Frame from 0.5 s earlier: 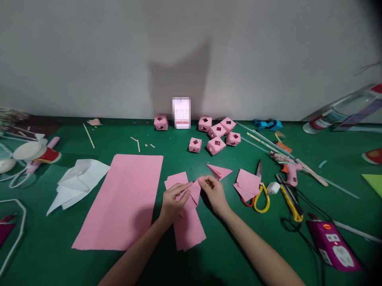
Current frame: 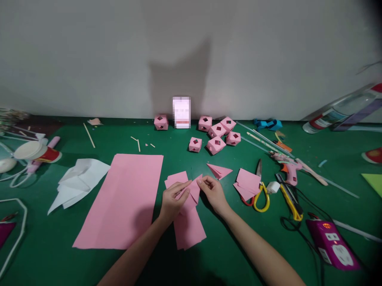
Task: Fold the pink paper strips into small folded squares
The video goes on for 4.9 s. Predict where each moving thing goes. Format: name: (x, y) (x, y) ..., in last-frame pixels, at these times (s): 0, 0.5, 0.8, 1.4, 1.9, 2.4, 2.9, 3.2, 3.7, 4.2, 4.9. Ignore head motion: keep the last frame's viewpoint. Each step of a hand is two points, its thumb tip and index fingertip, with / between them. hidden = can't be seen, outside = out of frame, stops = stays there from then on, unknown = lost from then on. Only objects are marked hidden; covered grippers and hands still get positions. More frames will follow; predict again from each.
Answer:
folded pink paper strip: (194, 191) (193, 189) (193, 189) (192, 190) (191, 188) (187, 198) (188, 203) stops
left hand: (189, 189)/(192, 182) (189, 189)/(191, 181) (188, 188)/(188, 178) (189, 189)/(190, 181) (188, 187)/(188, 181) (189, 189)/(188, 190) (191, 191)/(186, 195) (190, 188)/(185, 195) (188, 187)/(182, 195) (190, 189)/(186, 194) (186, 187)/(185, 192)
right hand: (198, 181)/(199, 186) (196, 182)/(199, 188) (197, 181)/(199, 187) (198, 181)/(201, 187) (192, 187)/(195, 192) (189, 196)/(199, 201) (188, 196)/(193, 203) (188, 194)/(193, 201) (189, 196)/(194, 204) (190, 195)/(194, 204) (191, 194)/(195, 202)

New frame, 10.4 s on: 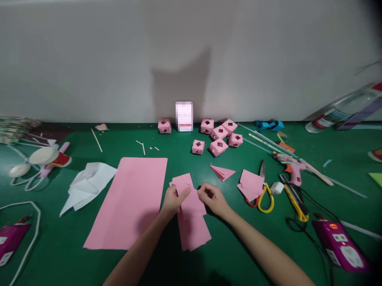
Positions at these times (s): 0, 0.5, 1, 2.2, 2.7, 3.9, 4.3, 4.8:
left hand: (191, 189)/(189, 191) (189, 187)/(189, 187) (186, 184)/(180, 171) (185, 185)/(186, 178) (194, 195)/(190, 183) (189, 188)/(187, 187) stops
right hand: (198, 191)/(202, 197) (199, 192)/(203, 199) (199, 190)/(198, 190) (196, 195)/(193, 186) (199, 191)/(198, 186) (199, 188)/(197, 187) stops

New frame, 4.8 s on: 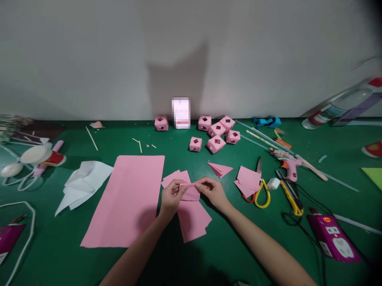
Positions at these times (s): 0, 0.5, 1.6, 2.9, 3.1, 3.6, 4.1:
left hand: (187, 186)/(185, 185) (187, 187)/(186, 186) (190, 190)/(189, 187) (192, 189)/(190, 189) (192, 190)/(191, 189) (193, 191)/(191, 183) (189, 188)/(188, 181)

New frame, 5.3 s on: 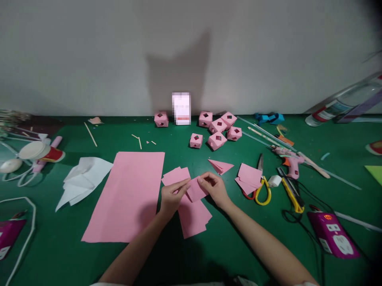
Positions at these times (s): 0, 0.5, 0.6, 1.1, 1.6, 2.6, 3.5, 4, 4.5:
left hand: (189, 185)/(189, 179) (189, 185)/(190, 180) (190, 186)/(190, 180) (189, 184)/(190, 182) (188, 184)/(186, 192) (190, 184)/(189, 191) (190, 182)/(189, 184) (191, 183)/(189, 186) (186, 181)/(183, 183)
right hand: (199, 179)/(200, 182) (198, 180)/(199, 182) (197, 180)/(198, 182) (199, 179)/(198, 181) (199, 178)/(198, 181) (200, 176)/(198, 176) (195, 183)/(195, 184) (195, 185)/(193, 186) (197, 183)/(200, 185)

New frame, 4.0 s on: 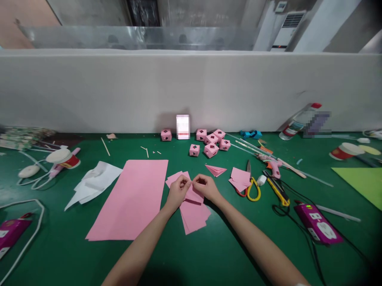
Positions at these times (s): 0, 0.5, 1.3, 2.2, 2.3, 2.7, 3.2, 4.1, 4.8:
folded pink paper strip: (194, 193) (190, 190) (192, 186) (195, 187) (195, 187) (193, 192) (190, 191) (187, 187) (193, 196)
left hand: (191, 182)/(189, 186) (187, 179)/(184, 183) (186, 179)/(185, 181) (190, 181)/(189, 179) (191, 181)/(191, 185) (192, 184)/(192, 188) (188, 180)/(187, 186) (184, 178)/(184, 182) (188, 186)/(186, 190)
right hand: (194, 184)/(193, 186) (196, 182)/(199, 184) (197, 177)/(197, 181) (198, 177)/(197, 179) (198, 177)/(196, 179) (194, 183)/(193, 185) (195, 183)/(195, 185) (194, 180)/(194, 182) (191, 183)/(190, 185)

